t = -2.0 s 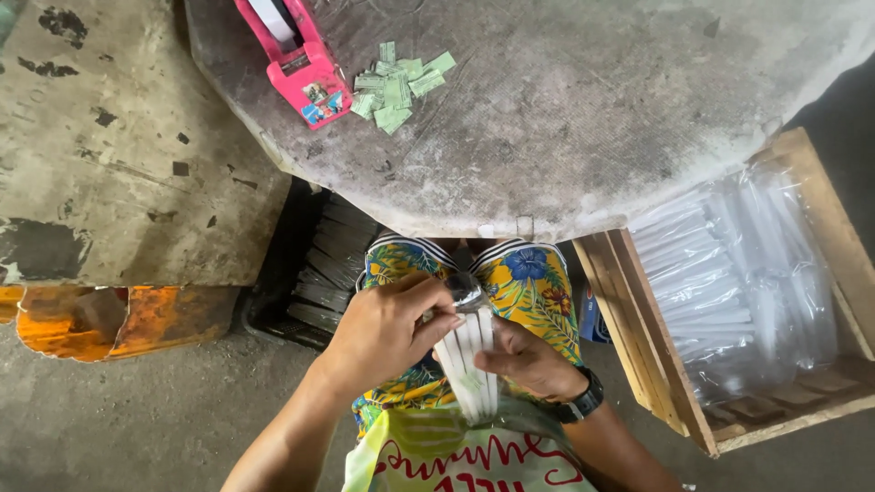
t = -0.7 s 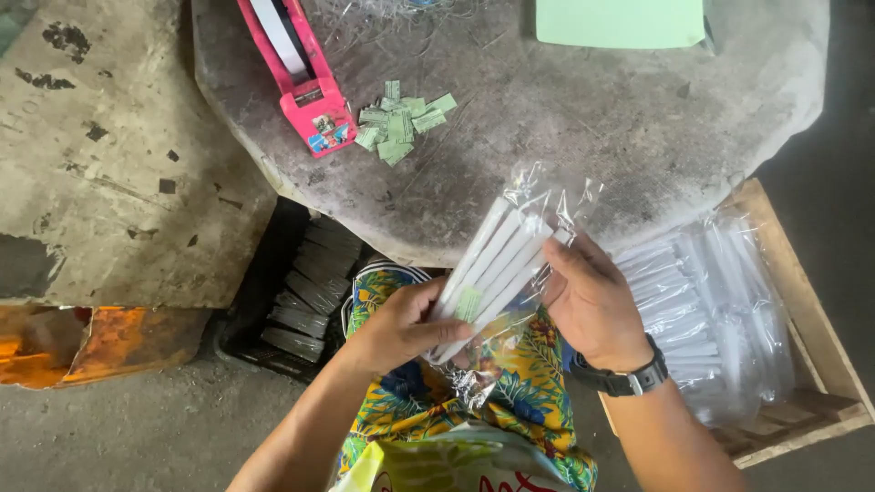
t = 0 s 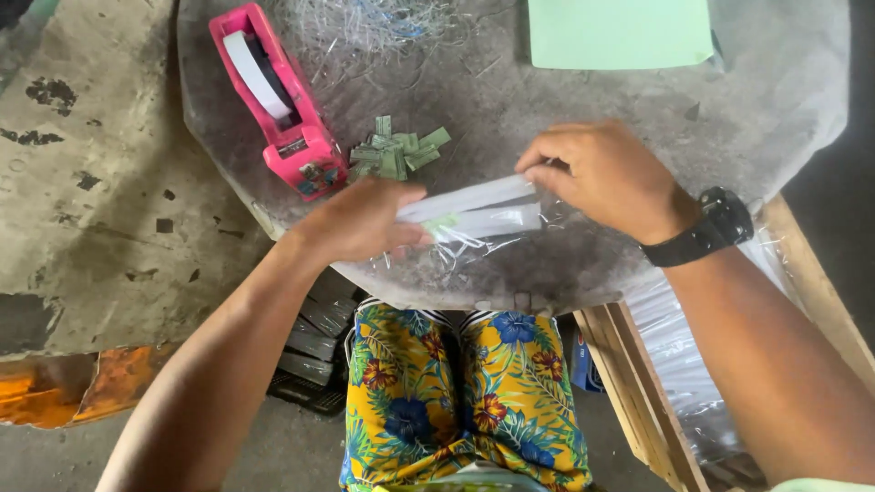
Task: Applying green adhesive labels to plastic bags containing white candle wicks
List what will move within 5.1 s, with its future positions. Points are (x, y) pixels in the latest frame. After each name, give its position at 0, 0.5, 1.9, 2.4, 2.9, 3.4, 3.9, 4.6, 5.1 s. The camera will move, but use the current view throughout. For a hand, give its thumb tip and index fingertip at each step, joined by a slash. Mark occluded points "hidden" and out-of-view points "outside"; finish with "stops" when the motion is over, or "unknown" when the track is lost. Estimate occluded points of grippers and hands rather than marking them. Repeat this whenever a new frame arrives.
clear plastic bag of white candles: (469, 216) (469, 222) (467, 238) (470, 246) (468, 258) (477, 259) (478, 257) (456, 237) (455, 237)
left hand: (420, 240)/(425, 214) (420, 228)/(416, 215) (419, 268)/(412, 275) (398, 273)/(388, 264) (385, 275)/(383, 259) (472, 322)/(439, 246) (470, 304)/(458, 257) (442, 273)/(432, 274) (410, 271)/(415, 271)
right hand: (528, 169)/(528, 173) (541, 230)/(548, 229) (498, 262)/(508, 267) (499, 284)/(504, 278) (514, 282)/(558, 214) (508, 289)/(562, 215) (505, 289)/(553, 218) (518, 266)/(521, 264) (523, 271)/(517, 270)

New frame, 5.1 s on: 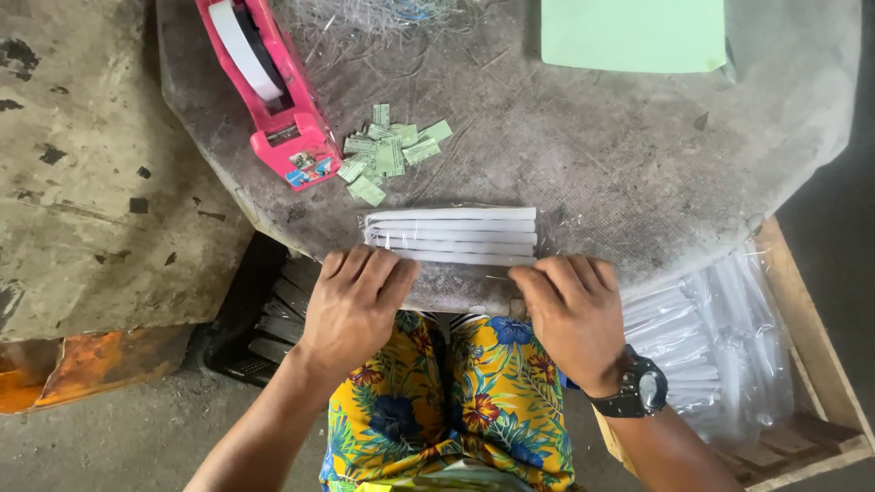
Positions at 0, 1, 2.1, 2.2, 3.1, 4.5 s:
left hand: (402, 272)/(407, 272) (452, 276)/(453, 273) (408, 280)/(409, 283) (408, 272)/(410, 276) (456, 268)/(460, 271) (412, 273)/(404, 278)
right hand: (520, 277)/(513, 274) (487, 289)/(544, 207) (501, 266)/(508, 265) (500, 265)/(504, 263) (491, 268)/(542, 195) (510, 270)/(519, 271)

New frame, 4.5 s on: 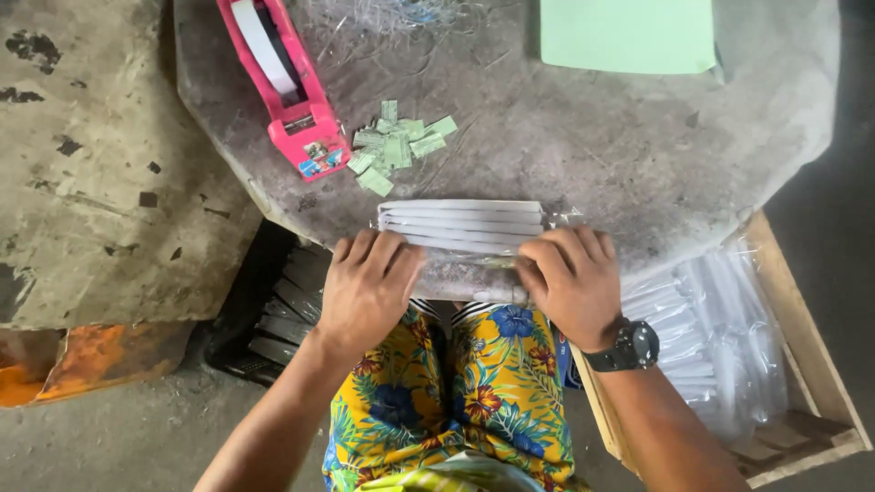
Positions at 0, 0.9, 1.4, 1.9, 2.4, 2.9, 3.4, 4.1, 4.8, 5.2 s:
clear plastic bag of white candles: (461, 230) (459, 222) (456, 231) (435, 237) (446, 248) (446, 246) (446, 248) (444, 263) (441, 280) (439, 290)
left hand: (419, 252)/(412, 258) (411, 247)/(408, 249) (390, 236)/(394, 239) (363, 230)/(354, 230) (312, 205)/(276, 174) (304, 83)/(303, 102) (308, 168)/(303, 166) (389, 275)/(390, 269) (386, 298)/(375, 291) (394, 299)/(408, 336)
right hand: (513, 252)/(521, 252) (502, 244)/(511, 246) (501, 235)/(499, 213) (490, 232)/(476, 203) (498, 244)/(481, 212) (498, 249)/(485, 217) (500, 245)/(483, 210) (500, 248)/(467, 212) (493, 261)/(455, 226) (492, 265)/(450, 232)

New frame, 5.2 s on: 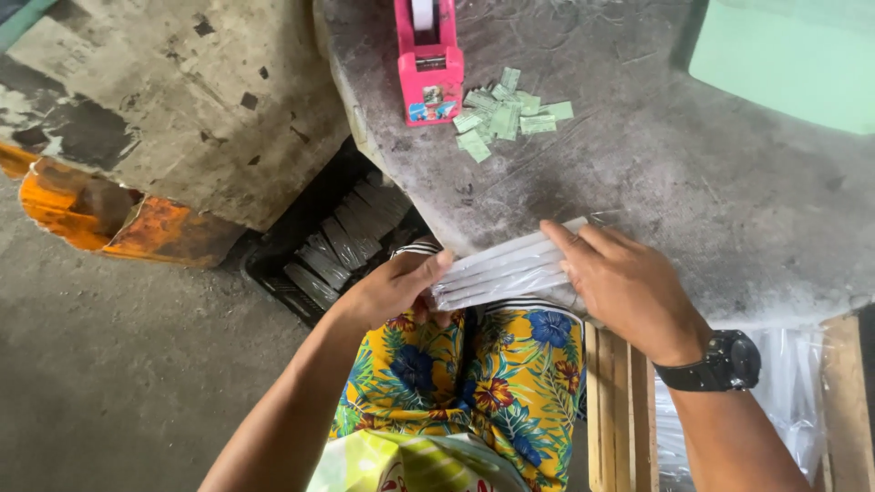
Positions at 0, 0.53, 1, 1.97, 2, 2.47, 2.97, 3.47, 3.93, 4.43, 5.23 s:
clear plastic bag of white candles: (507, 268) (469, 239) (466, 235) (491, 232) (491, 232) (475, 249) (482, 267) (470, 307) (554, 221) (559, 188) (576, 220)
left hand: (463, 260)/(460, 301) (402, 50)/(383, 68) (431, 24)/(432, 53) (485, 220)/(484, 220) (483, 219)/(483, 219) (462, 242)/(430, 185) (473, 266)/(464, 247) (480, 315)/(493, 300) outside outside (561, 237)/(566, 206)
right hand: (569, 261)/(538, 214) (528, 246)/(519, 208) (519, 245)/(515, 201) (518, 238)/(515, 229) (517, 239)/(515, 229) (503, 262)/(508, 245) (509, 257)/(487, 232) (524, 278)/(489, 250) (607, 244)/(616, 205) (598, 230)/(620, 199) (608, 316)/(613, 323)

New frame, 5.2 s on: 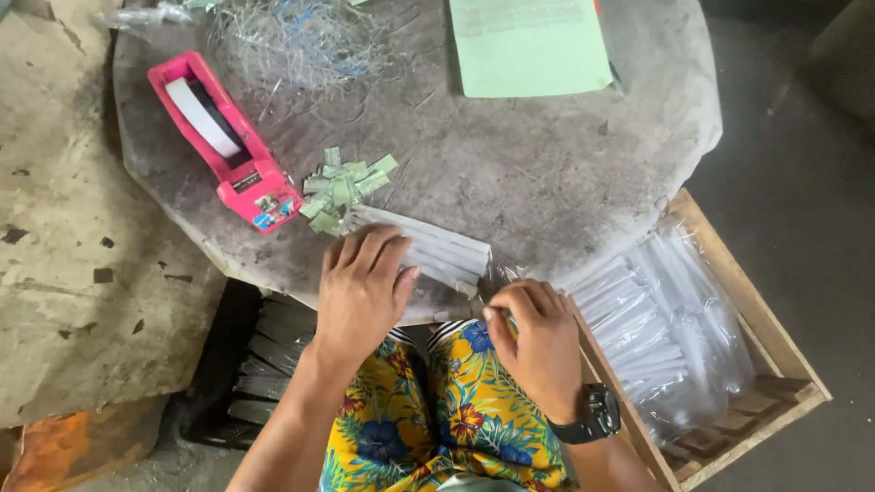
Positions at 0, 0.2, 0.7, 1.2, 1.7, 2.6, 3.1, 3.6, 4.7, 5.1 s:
clear plastic bag of white candles: (424, 247) (427, 249) (418, 252) (410, 253) (428, 249) (422, 242) (425, 240) (428, 238) (428, 243) (429, 176)
left hand: (418, 267)/(409, 241) (420, 267)/(410, 244) (466, 314)/(451, 288) (476, 305)/(471, 301) (440, 313)/(436, 316) (437, 313)/(430, 296) (431, 310)/(425, 316) (433, 315)/(424, 320) (432, 328)/(397, 261) (223, 196)/(205, 192)
right hand: (490, 308)/(497, 311) (466, 307)/(494, 293) (492, 286)/(490, 248) (502, 312)/(498, 304) (487, 313)/(481, 306) (450, 300)/(457, 309) (445, 313)/(448, 301) (448, 302)/(448, 300) (436, 334)/(428, 308) (425, 256)/(430, 251)

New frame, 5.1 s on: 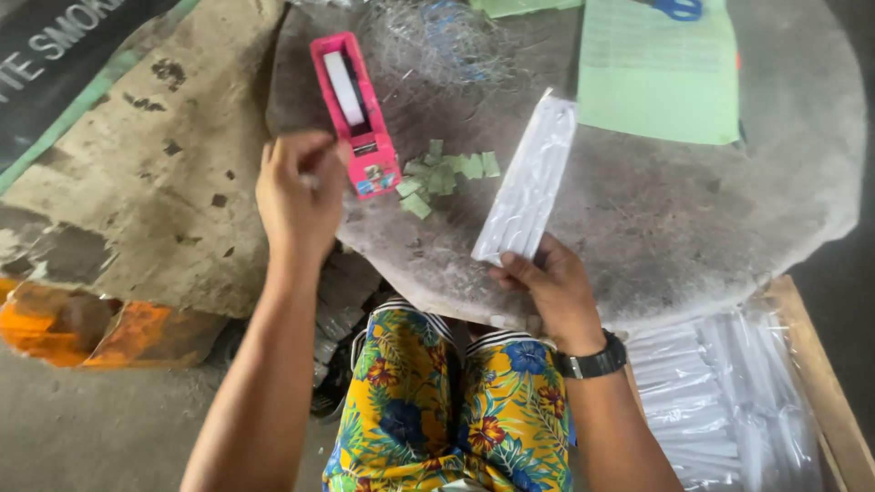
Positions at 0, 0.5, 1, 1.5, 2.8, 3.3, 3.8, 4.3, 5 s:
clear plastic bag of white candles: (528, 182) (537, 188) (537, 196) (515, 226) (480, 236) (542, 251) (556, 263) (498, 307) (380, 346)
left hand: (347, 153)/(333, 146) (361, 119)/(359, 133) (371, 205)/(362, 203) (491, 306)/(487, 305) (457, 292)/(446, 275) (420, 286)/(413, 289) (481, 339)/(483, 352) (433, 345)/(430, 327) (369, 365)/(390, 352)
right hand: (503, 254)/(508, 252) (512, 254)/(517, 250) (509, 249)/(522, 257) (501, 268)/(503, 257) (475, 322)/(464, 287) (518, 311)/(515, 268) (499, 327)/(496, 288) (554, 313)/(529, 278) (398, 379)/(401, 350)

